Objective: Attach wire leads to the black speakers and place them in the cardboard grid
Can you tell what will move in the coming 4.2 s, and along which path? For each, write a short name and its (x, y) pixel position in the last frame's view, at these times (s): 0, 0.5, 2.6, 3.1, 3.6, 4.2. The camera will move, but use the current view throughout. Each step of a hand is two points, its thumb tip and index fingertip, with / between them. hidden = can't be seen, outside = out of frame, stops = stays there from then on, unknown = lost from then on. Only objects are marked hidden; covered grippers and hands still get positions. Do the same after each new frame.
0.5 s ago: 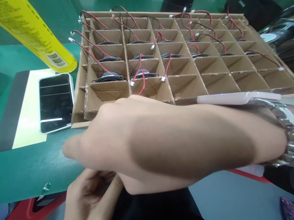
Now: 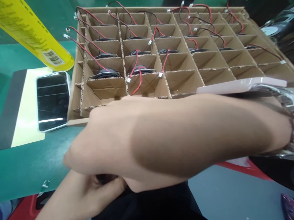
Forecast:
black round speaker: (105, 178) (103, 164) (138, 159) (121, 131) hidden hidden
left hand: (128, 170)/(131, 170) (119, 163)/(122, 189) (123, 156)/(126, 129) unknown

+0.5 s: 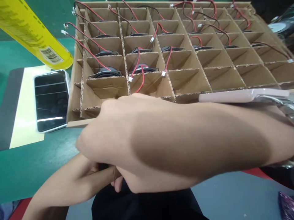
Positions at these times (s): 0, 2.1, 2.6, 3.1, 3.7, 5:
black round speaker: (104, 167) (140, 160) (122, 132) hidden hidden hidden
yellow backing sheet with black foam strips: hidden (255, 111) (255, 111) (251, 109) stops
left hand: (120, 165)/(124, 191) (124, 157)/(127, 129) unknown
right hand: (112, 173)/(138, 167) (146, 177)/(122, 144) (276, 124)/(279, 117) (245, 119)/(238, 119) outside outside/(290, 78)

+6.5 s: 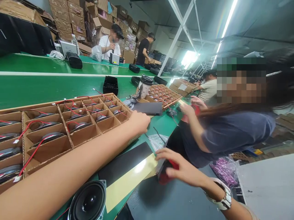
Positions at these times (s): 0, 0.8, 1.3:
yellow backing sheet with black foam strips: (129, 173) (147, 184) (159, 151)
thin black foam strip: hidden (184, 168) (194, 180)
right hand: (165, 174)/(155, 162) (182, 152)/(171, 170) (201, 165)/(175, 164)

